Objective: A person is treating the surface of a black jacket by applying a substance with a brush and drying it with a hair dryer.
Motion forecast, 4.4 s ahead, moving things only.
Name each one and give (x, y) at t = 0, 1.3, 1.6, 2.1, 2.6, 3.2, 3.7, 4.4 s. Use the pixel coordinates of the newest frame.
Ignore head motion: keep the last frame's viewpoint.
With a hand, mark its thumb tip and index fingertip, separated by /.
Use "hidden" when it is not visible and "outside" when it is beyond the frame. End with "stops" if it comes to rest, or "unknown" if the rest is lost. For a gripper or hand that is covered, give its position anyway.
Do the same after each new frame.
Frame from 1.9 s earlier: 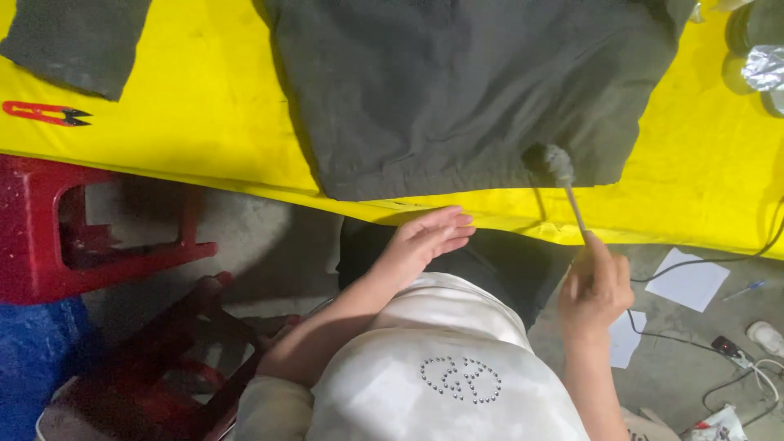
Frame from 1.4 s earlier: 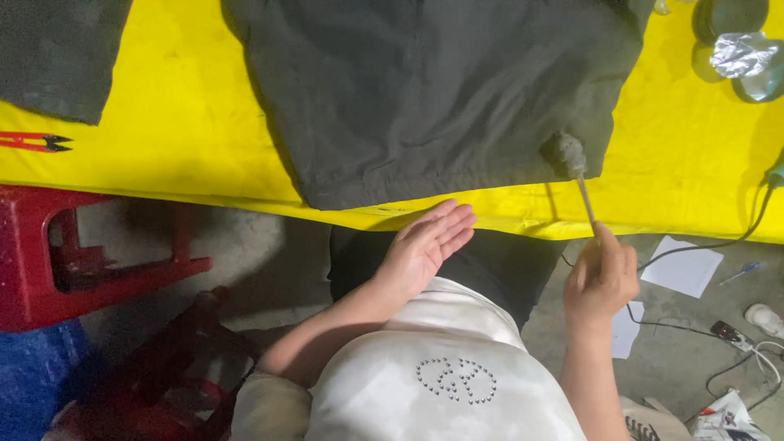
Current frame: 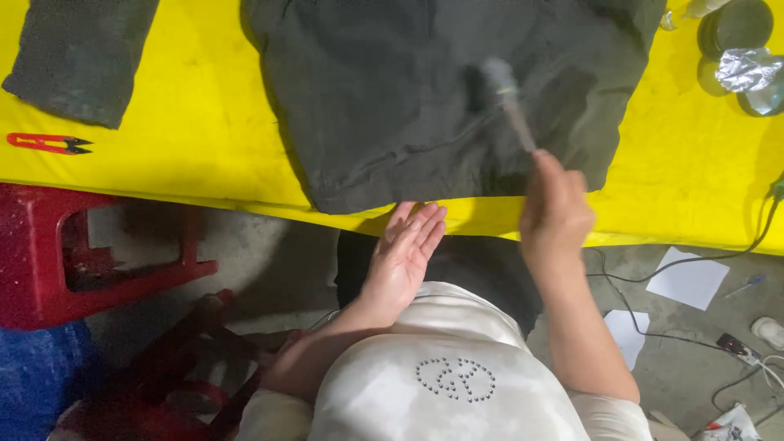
long-handled brush with grey head: (514, 113) (523, 176) (563, 188) (539, 217) (698, 147) (680, 142) stops
small clear spray bottle: (692, 10) (692, 10) (692, 10) (692, 10) (692, 10) (692, 10) (709, 2) (557, 131)
black jacket: (447, 96) (446, 104) (449, 98) (462, 92) (463, 80) (464, 59) (460, 43) (450, 75)
left hand: (414, 219)/(421, 198) (441, 186)/(460, 178) (444, 166)/(470, 160) (452, 165)/(476, 162) (451, 174)/(469, 165) (456, 177)/(467, 165) (452, 181)/(463, 179) (443, 189)/(472, 192)
right hand: (533, 181)/(530, 160) (541, 241)/(540, 218) (568, 254)/(568, 230) (559, 269)/(554, 247) (678, 213)/(686, 191) outside (707, 7)/outside (548, 152)/(563, 100)

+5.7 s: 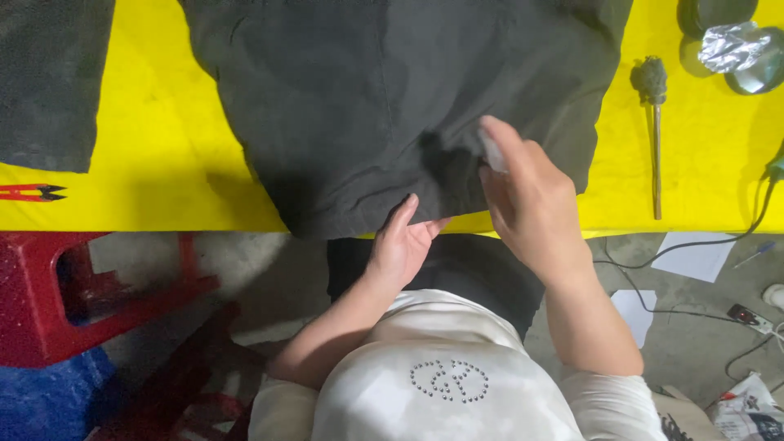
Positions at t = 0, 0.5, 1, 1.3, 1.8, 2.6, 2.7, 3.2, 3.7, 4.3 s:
small clear spray bottle: (492, 151) (489, 137) (496, 139) (483, 151) (454, 141) (489, 103) (473, 111) (489, 109) (452, 146) (476, 163)
black jacket: (410, 108) (404, 96) (404, 96) (404, 96) (404, 93) (401, 89) (400, 85) (402, 91) (401, 90) (409, 87)
left hand: (407, 194)/(434, 180) (426, 210)/(441, 203) (425, 211)/(438, 194) (394, 125)/(400, 82) (395, 110)/(395, 117) (393, 111)/(398, 109) (392, 111)/(397, 109) (417, 84)/(417, 73) (433, 94)/(434, 93) (425, 162)/(427, 145)
right hand: (489, 174)/(488, 124) (482, 163)/(471, 112) (481, 161)/(485, 109) (471, 176)/(472, 134) (459, 167)/(447, 132) (475, 123)/(473, 70) (468, 136)/(464, 85) (491, 136)/(490, 87) (467, 170)/(455, 133) (465, 177)/(463, 139)

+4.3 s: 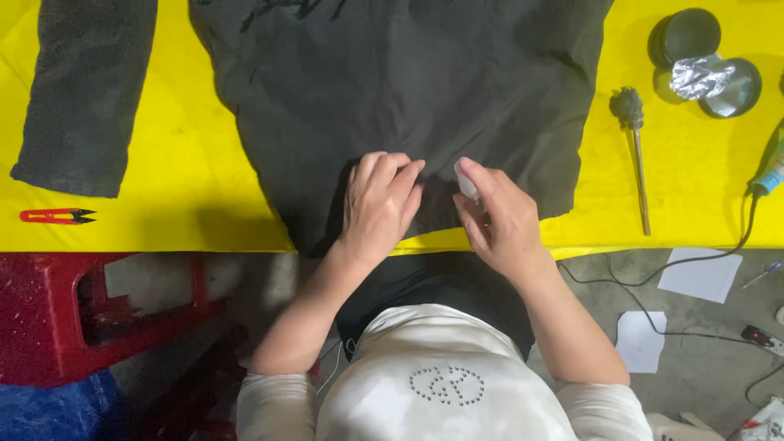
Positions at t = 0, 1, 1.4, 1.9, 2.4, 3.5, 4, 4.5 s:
small clear spray bottle: (468, 183) (702, 100) stops
blue hair dryer: (772, 174) (772, 174) (772, 174) (772, 174) outside (552, 202) (638, 192) outside
left hand: (421, 182)/(422, 167) (411, 201)/(414, 186) (406, 203)/(410, 187) (400, 211)/(405, 194) (400, 214)/(404, 197) (421, 223)/(423, 205) stops
right hand: (457, 195)/(452, 160) (703, 96)/(745, 82) (677, 138)/(721, 127) (707, 172)/(725, 168) outside (563, 266)/(567, 233) (599, 263)/(610, 246) (776, 191)/outside

